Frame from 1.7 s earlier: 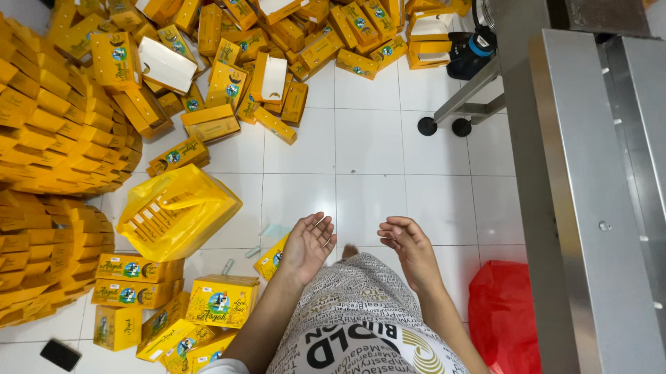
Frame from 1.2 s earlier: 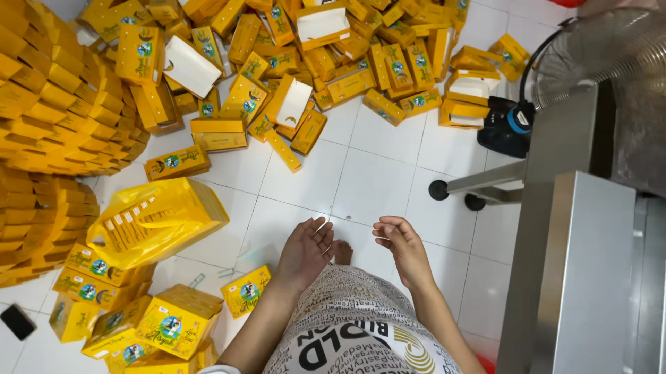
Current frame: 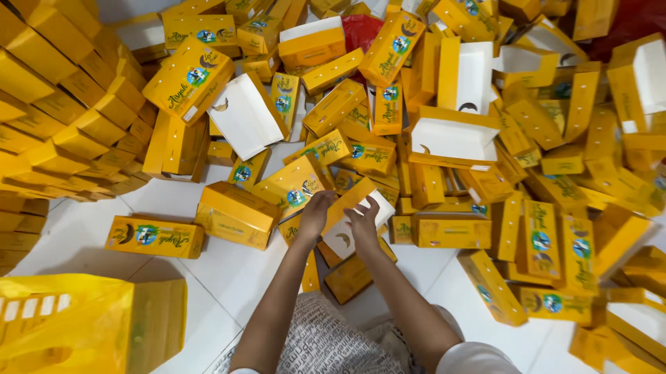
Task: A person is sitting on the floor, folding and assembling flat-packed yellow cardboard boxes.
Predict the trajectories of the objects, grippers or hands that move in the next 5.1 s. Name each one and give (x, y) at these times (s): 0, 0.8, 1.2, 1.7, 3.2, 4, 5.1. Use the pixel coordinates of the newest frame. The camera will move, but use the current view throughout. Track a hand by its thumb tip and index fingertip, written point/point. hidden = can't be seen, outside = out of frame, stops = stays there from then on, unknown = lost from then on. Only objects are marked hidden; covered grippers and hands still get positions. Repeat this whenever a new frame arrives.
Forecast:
yellow cardboard box: (356, 218) (342, 233) (358, 309) (369, 365) (298, 302) hidden hidden
yellow cardboard box: (310, 272) (310, 272) (310, 272) (310, 272) (321, 262) (300, 295) (290, 297)
left hand: (330, 200)/(336, 196) (320, 239)/(320, 239) (339, 343)/(345, 305) outside/(374, 359) (279, 311)/(267, 307) (290, 350)/(279, 327) (277, 330)/(301, 307)
right hand: (347, 215)/(368, 205) (318, 245)/(325, 233) (338, 327)/(333, 307) (373, 345)/(383, 285) (344, 305)/(342, 280) (342, 296)/(327, 290) (316, 371)/(300, 321)

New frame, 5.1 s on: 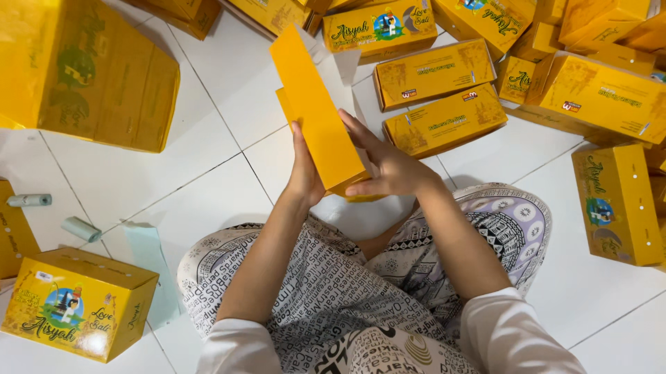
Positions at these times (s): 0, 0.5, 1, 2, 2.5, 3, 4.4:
yellow cardboard box: hidden (326, 142) (373, 147) (356, 160) (289, 120) (324, 124) hidden
yellow cardboard box: (323, 109) (378, 76) (359, 67) (438, 45) (325, 107) (337, 113) (341, 62)
yellow cardboard box: (445, 121) (445, 121) (445, 121) (445, 121) (445, 121) (445, 121) (321, 145)
left hand: (293, 121)/(336, 124) (335, 154)/(276, 131) (334, 147)/(322, 128) (328, 159)/(356, 157) (284, 124)/(306, 123) (314, 158)/(285, 129) (290, 138)/(314, 139)
right hand: (339, 206)/(335, 119) (379, 149)/(374, 157) (341, 151)/(332, 155) (372, 126)/(367, 144) (327, 196)/(318, 190) (390, 141)/(377, 106) (344, 180)/(340, 155)

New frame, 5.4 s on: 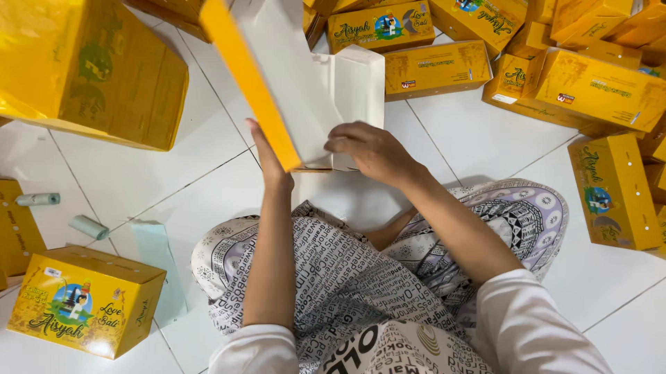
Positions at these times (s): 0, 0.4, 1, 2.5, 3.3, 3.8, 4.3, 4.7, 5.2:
yellow cardboard box: (276, 83) (344, 68) (348, 110) (238, 106) stops
yellow cardboard box: (435, 69) (435, 69) (435, 69) (441, 73) (356, 114) (362, 135) (360, 145) (353, 129) (355, 85)
left hand: (250, 107)/(268, 107) (319, 173)/(303, 162) (325, 175)/(307, 184) (318, 168)/(341, 165) (372, 135)/(320, 124) (316, 122)/(306, 86) (327, 135)/(349, 142) (323, 121)/(342, 128) (351, 119)/(359, 110)
right hand: (344, 148)/(325, 151) (337, 135)/(327, 129) (331, 175)/(342, 176) (412, 130)/(408, 88) (373, 157)/(371, 119) (411, 129)/(428, 93) (369, 148)/(383, 159) (364, 190)/(354, 134) (359, 172)/(355, 169)

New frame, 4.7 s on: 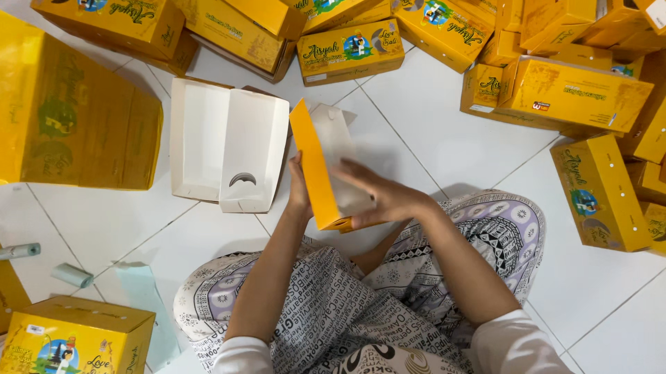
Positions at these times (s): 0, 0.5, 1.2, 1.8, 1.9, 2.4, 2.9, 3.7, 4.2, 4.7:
yellow cardboard box: (328, 166) (329, 116) (316, 130) (306, 162) (306, 162) (306, 162) (306, 162) (336, 168) (305, 141) hidden
yellow cardboard box: (350, 51) (350, 51) (382, 71) (349, 165) (344, 174) (338, 182) (317, 167) (399, 86) (342, 119) (358, 128)
left hand: (300, 154)/(322, 157) (327, 152)/(335, 141) (331, 170)/(324, 152) (362, 180)/(334, 148) (341, 188)/(313, 158) (321, 196)/(324, 182) (285, 160)/(312, 151) (329, 192)/(323, 158) (302, 151)/(291, 143) (328, 199)/(315, 172)
right hand: (344, 229)/(330, 170) (344, 197)/(341, 193) (385, 101)/(382, 66) (351, 192)/(364, 152) (363, 193)/(360, 170) (342, 195)/(359, 162) (357, 244)/(347, 164) (349, 169)/(342, 157) (357, 205)/(346, 201) (354, 197)/(345, 188)

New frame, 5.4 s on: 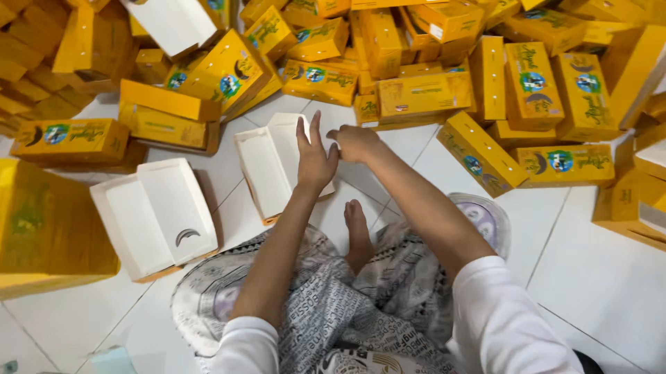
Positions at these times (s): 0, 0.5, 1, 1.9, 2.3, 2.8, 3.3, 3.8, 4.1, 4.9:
yellow cardboard box: (425, 95) (419, 93) (416, 97) (349, 95) (306, 111) (341, 92) (277, 100) (291, 127) (298, 162) (309, 162)
left hand: (335, 152)/(318, 118) (404, 116)/(398, 90) (403, 103)/(389, 87) (347, 145)/(331, 118) (300, 150)/(296, 132) (316, 167)/(256, 134) (263, 151)/(219, 126) (298, 153)/(253, 135) (286, 164)/(308, 167) (282, 129)/(303, 143)
right hand: (337, 157)/(329, 143) (418, 106)/(434, 120) (424, 95)/(432, 116) (346, 102)/(369, 98) (323, 125)/(339, 112) (358, 109)/(351, 104) (311, 142)/(340, 114) (315, 128)/(306, 125) (297, 154)/(310, 137) (316, 144)/(323, 145)

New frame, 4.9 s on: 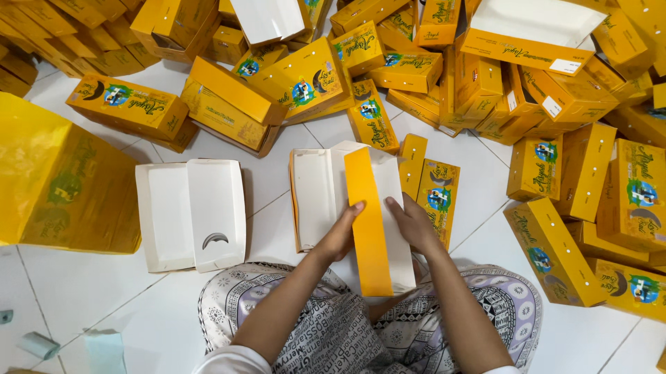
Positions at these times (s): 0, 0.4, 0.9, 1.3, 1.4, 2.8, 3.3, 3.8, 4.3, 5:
yellow cardboard box: (323, 195) (323, 195) (323, 195) (321, 202) (331, 215) hidden hidden hidden hidden hidden
yellow cardboard box: (377, 220) (374, 224) (356, 198) (370, 136) (367, 129) (350, 173) (318, 158) stops
yellow cardboard box: (412, 164) (412, 164) (412, 164) (412, 164) (412, 164) (453, 164) (363, 167) (351, 178) (363, 194) (361, 170)
left hand: (369, 192)/(375, 198) (371, 196)/(373, 200) (339, 172)/(346, 184) (298, 185)/(278, 173) (307, 214)/(295, 194) (367, 203)/(365, 186) (348, 166)/(337, 153) (300, 168)/(322, 177) (315, 183)/(332, 178) (338, 182)/(330, 170)
right hand: (388, 200)/(391, 198) (384, 202)/(389, 200) (399, 218)/(393, 178) (350, 221)/(338, 214) (339, 200)/(320, 188) (415, 199)/(440, 174) (376, 202)/(383, 153) (386, 203)/(395, 168) (361, 245)/(358, 197) (377, 238)/(379, 175)

